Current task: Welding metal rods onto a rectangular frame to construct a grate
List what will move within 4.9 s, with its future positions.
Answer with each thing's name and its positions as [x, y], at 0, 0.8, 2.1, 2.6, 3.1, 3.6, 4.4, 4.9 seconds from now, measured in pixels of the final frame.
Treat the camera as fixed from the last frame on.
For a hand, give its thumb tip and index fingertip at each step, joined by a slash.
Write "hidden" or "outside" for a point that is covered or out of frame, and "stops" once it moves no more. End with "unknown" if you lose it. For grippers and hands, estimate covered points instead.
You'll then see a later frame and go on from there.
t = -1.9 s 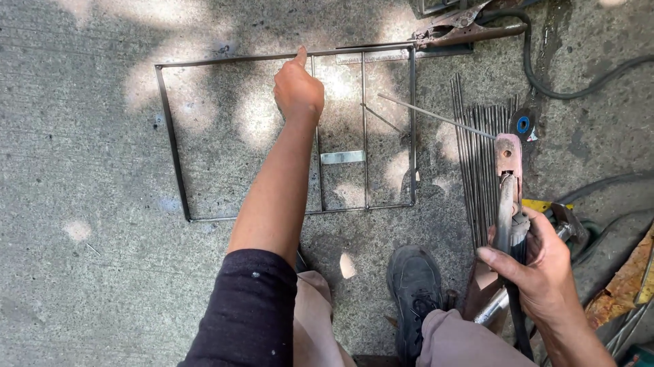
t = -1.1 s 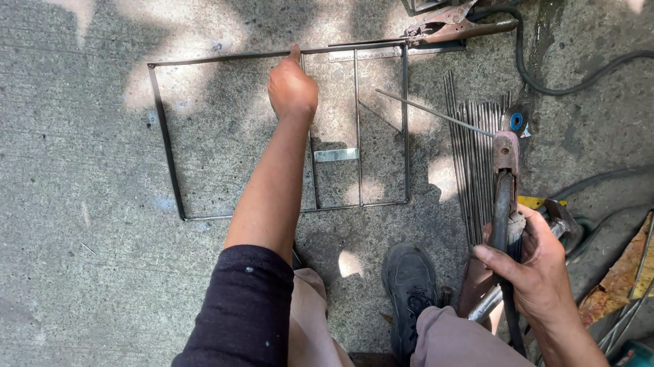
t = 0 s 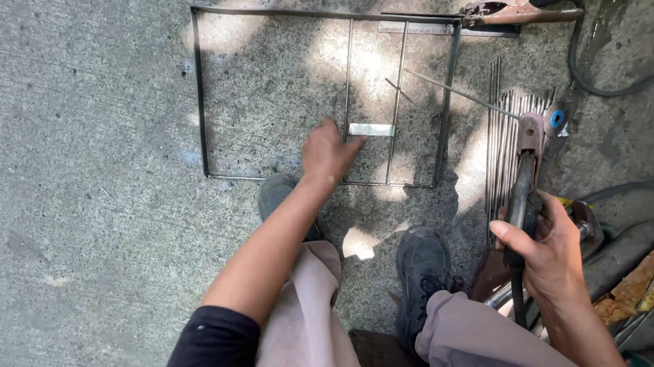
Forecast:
pink-jawed electrode holder with welding electrode: [526, 181] [515, 183] [509, 221] [501, 234] [476, 248] [478, 248] [474, 249] [478, 245]
small flat metal spacer strip: [371, 129] [379, 135] [359, 136] [363, 132] [368, 129] [370, 157] stops
left hand: [365, 138]/[338, 138] [386, 144]/[339, 122] [345, 137]/[334, 149] [344, 126]/[347, 131] [343, 130]/[341, 131] [345, 143]/[337, 137] [340, 149]/[338, 150] [352, 135]/[333, 138]
right hand: [501, 229]/[519, 192] [492, 238]/[508, 198] [476, 278]/[529, 226] [483, 302]/[524, 238] [472, 312]/[504, 246] [475, 315]/[506, 246] [477, 314]/[501, 244] [477, 311]/[507, 245]

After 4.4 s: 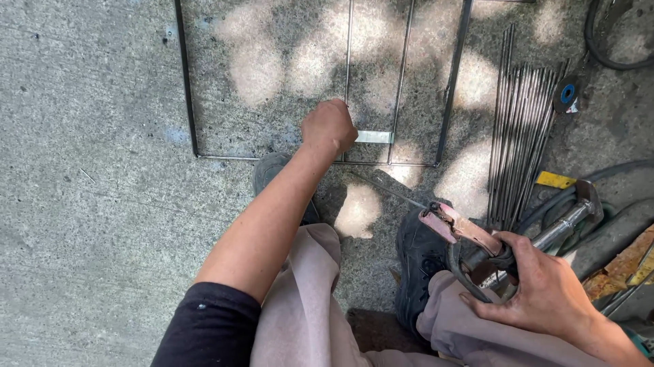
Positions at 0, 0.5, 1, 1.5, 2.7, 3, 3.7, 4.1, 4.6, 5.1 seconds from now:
pink-jawed electrode holder with welding electrode: [476, 239] [480, 235] [462, 240] [455, 241] [453, 239] [456, 239] [538, 226] [542, 222] outside outside
small flat metal spacer strip: [371, 137] [369, 138] [369, 138] [369, 138] [369, 138] [369, 138] [328, 128] [318, 138] [315, 142] [312, 146]
left hand: [341, 132]/[338, 133] [355, 117]/[335, 120] [326, 112]/[333, 109] [327, 103]/[336, 107] [327, 104]/[336, 110] [328, 102]/[332, 106] [297, 128]/[297, 139] [289, 140]/[284, 143] [359, 138]/[349, 146] [479, 158]/[479, 166]
right hand: [476, 302]/[503, 234] [477, 299]/[508, 235] [458, 294]/[492, 236] [450, 290]/[482, 235] [449, 292]/[477, 233] [452, 291]/[479, 233] [488, 269]/[560, 229] [491, 266]/[563, 228] [583, 226]/outside [612, 232]/outside

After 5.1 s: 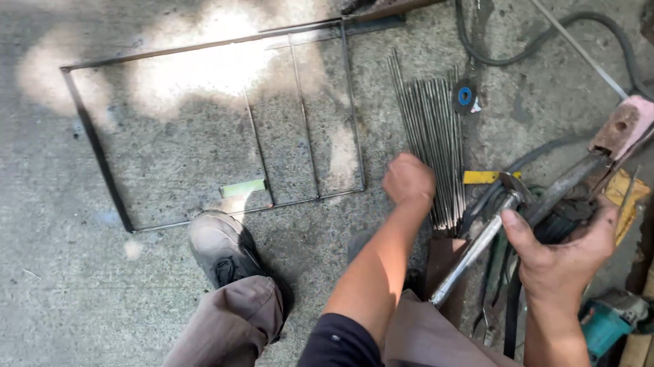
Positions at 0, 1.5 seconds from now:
pink-jawed electrode holder with welding electrode: [595, 173] [438, 184]
left hand: [414, 166]/[417, 173] [228, 171]/[232, 166]
right hand: [510, 215]/[573, 190] [411, 242]/[439, 189]

